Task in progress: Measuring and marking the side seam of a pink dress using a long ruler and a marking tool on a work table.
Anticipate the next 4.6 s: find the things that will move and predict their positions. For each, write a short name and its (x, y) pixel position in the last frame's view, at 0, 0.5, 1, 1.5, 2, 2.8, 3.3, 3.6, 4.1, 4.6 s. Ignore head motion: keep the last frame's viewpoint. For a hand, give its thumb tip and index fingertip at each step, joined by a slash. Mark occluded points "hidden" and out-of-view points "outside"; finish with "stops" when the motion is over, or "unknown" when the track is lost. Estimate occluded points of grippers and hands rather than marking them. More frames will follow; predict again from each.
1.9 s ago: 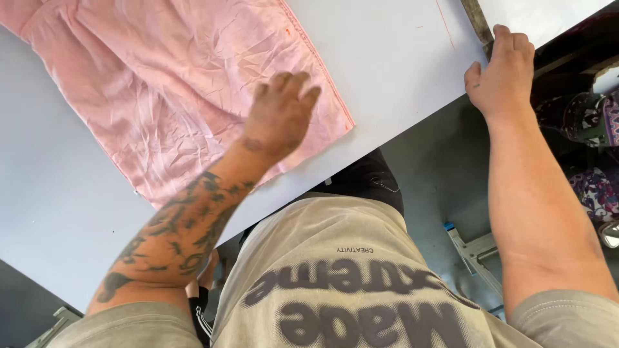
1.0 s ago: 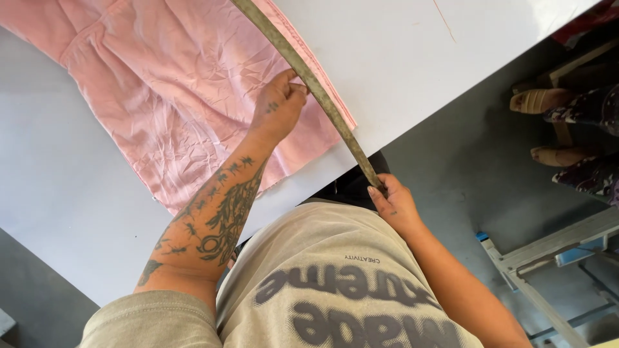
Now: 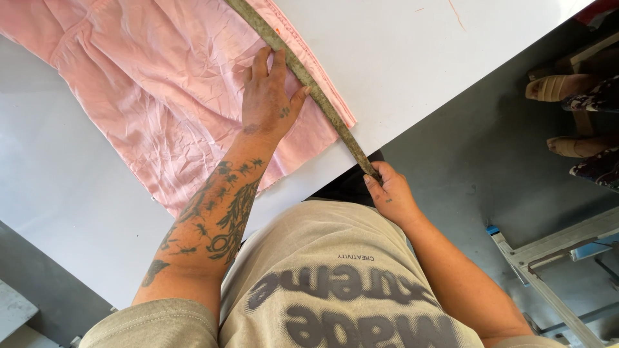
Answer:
long curved metal ruler: (290, 60) (290, 58) (279, 43) (281, 46) (277, 28) (284, 38) (287, 45) (283, 39) (272, 26) (324, 36)
orange tailor's chalk: hidden hidden hidden hidden hidden (287, 26) (401, 182) (372, 194) (357, 159) (380, 173)
left hand: (307, 89)/(280, 49) (307, 86)/(279, 49) (314, 86)/(289, 58) (307, 90)/(280, 51) (316, 82)/(288, 43) (317, 88)/(287, 47) (303, 81)/(287, 48) (315, 90)/(282, 49) (283, 35)/(285, 44) outside
right hand: (368, 177)/(367, 174) (368, 176)/(368, 171) (364, 177)/(368, 167) outside outside (293, 24)/(290, 17) (412, 180)/(399, 177) (377, 199)/(377, 200) (376, 171)/(364, 171) (395, 168)/(390, 189)

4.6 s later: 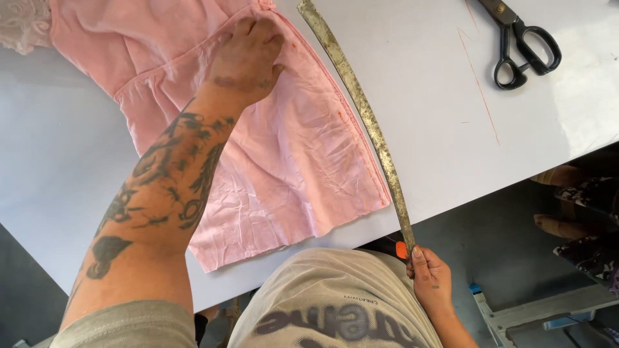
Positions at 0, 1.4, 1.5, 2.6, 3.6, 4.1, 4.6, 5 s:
long curved metal ruler: (368, 118) (337, 118) (336, 119) (336, 123) (335, 121) (338, 120) (336, 116) (335, 112)
orange tailor's chalk: (401, 250) (403, 234) (403, 235) (401, 236) (402, 236) (358, 81) (275, 12) (271, 11)
left hand: (282, 68)/(276, 40) (275, 63)/(279, 34) (273, 62)/(279, 35) (271, 58)/(275, 38) (298, 74)/(277, 52) (302, 73)/(277, 44) (284, 57)/(282, 49) (295, 65)/(280, 45)
right hand: (416, 249)/(409, 267) (389, 238)/(393, 242) (388, 239)/(393, 239) (385, 243)/(391, 241) (384, 243)/(393, 239) (357, 86)/(367, 68) (280, 17)/outside (264, 23)/(274, 2)

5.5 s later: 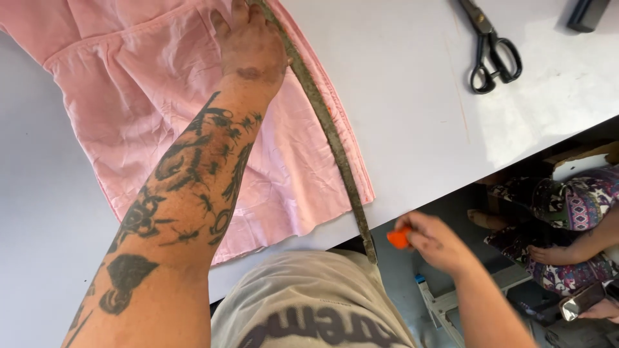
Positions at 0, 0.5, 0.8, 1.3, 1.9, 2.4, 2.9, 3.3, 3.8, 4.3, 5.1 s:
long curved metal ruler: (322, 114) (326, 131) (415, 135) (411, 42) outside outside outside outside outside outside outside
pink dress with lace sleeves: (169, 63) (169, 63) (187, 66) (187, 91) (190, 70) (195, 69) (192, 68) (191, 67) (189, 59) (192, 45) (190, 39)
left hand: (272, 51)/(264, 28) (186, 125)/(151, 100) (181, 170)/(145, 148) (193, 197)/(164, 182) (301, 70)/(298, 48) (288, 59)/(280, 26) (285, 59)/(279, 31) (286, 62)/(281, 32) (140, 71)/(147, 72) (212, 2)/outside (262, 16)/outside
right hand: (418, 236)/(397, 234) (370, 259)/(364, 256) (423, 289)/(417, 278) (391, 201)/(390, 193) (429, 128)/(441, 114) (404, 72)/(395, 61) (273, 4)/outside (273, 27)/outside (270, 36)/outside (277, 38)/outside (416, 119)/(436, 102)

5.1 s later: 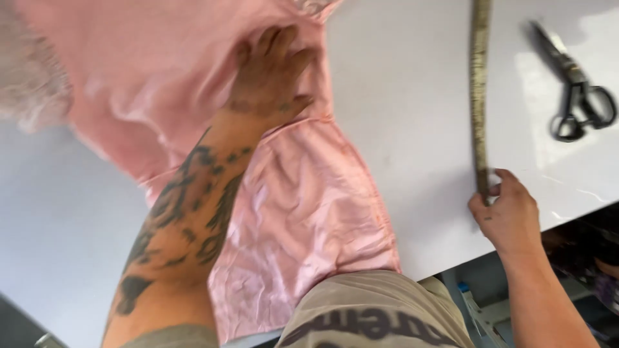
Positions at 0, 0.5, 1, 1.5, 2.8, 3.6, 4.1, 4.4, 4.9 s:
long curved metal ruler: (479, 63) (432, 131) (332, 171) (324, 169) (318, 171) (317, 173) (314, 172) (308, 169) (306, 168)
orange tailor's chalk: hidden (432, 263) hidden hidden hidden hidden (393, 124) (342, 38) (322, 18)
left hand: (308, 103)/(312, 56) (308, 93)/(304, 47) (276, 71)/(289, 55) (290, 66)/(301, 39) (294, 73)/(303, 40) (302, 76)/(305, 39) (307, 85)/(308, 32) (305, 90)/(306, 34) (305, 82)/(309, 28)
right hand: (475, 197)/(498, 172) (415, 253)/(434, 228) (371, 276)/(379, 256) (343, 276)/(355, 254) (331, 275)/(343, 255) (334, 277)/(346, 250) (395, 122)/(395, 98) (334, 37)/(340, 37) (330, 25)/(328, 4)

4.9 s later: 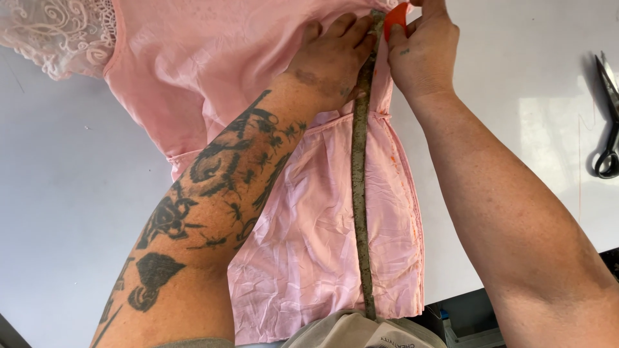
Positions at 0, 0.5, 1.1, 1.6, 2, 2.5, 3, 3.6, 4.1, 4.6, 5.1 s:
long curved metal ruler: (358, 169) (357, 165) (356, 166) (372, 159) (389, 174) (387, 178) (388, 180) (398, 194) (395, 192) (394, 190) (388, 175)
orange tailor's chalk: (396, 20) (394, 17) hidden hidden hidden hidden hidden (410, 105) (379, 76) (437, 159) (448, 236)
left hand: (359, 83)/(376, 29) (362, 82)/(376, 35) (360, 98)/(363, 45) (363, 92)/(361, 61) (371, 124)/(357, 68) (362, 132)/(352, 83) (359, 135)/(349, 85) (366, 136)/(356, 87) (361, 127)/(358, 84) (365, 132)/(358, 81) (282, 209)/(234, 172)
right hand: (403, 28)/(406, 8) (398, 22)/(409, 43) (395, 263)/(395, 261) (381, 274)/(383, 242) (434, 281)/(433, 258) (428, 271)/(433, 256) (430, 272)/(437, 250) (410, 106)/(407, 98) (378, 77)/(382, 80) (439, 161)/(430, 149) (437, 261)/(441, 240)

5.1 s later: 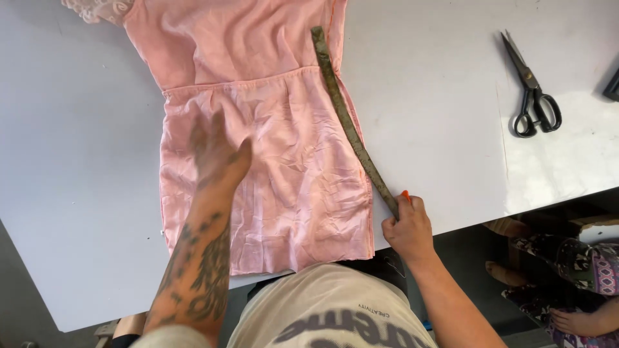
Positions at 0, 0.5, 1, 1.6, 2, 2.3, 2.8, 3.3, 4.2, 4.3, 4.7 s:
long curved metal ruler: (353, 137) (492, 45) (468, 58) (495, 81) (494, 108) stops
pink dress with lace sleeves: (251, 92) (240, 105) (154, 119) (206, 159) (231, 192) (235, 186) (287, 161) (315, 169) (318, 170) (318, 169) (315, 175)
orange tailor's chalk: (405, 196) (546, 145) (519, 147) (531, 172) (461, 151) stops
left hand: (253, 138)/(217, 107) (187, 176)/(174, 161) (267, 64)/(243, 34) (338, 179)/(332, 147) (181, 239)/(155, 242) (172, 193)/(139, 192) (294, 234)/(288, 228) (285, 238)/(288, 238) (286, 245)/(294, 244) (284, 248)/(293, 245) (299, 252)/(305, 241)
right hand: (395, 219)/(399, 199) (535, 162)/(534, 143) (506, 166)/(508, 144) (507, 186)/(516, 169) (447, 157)/(455, 137) (343, 186)/(338, 147) (336, 183)/(335, 163) (376, 189)/(371, 184) (316, 226)/(316, 225) (320, 227)/(315, 223) (312, 237)/(312, 236)

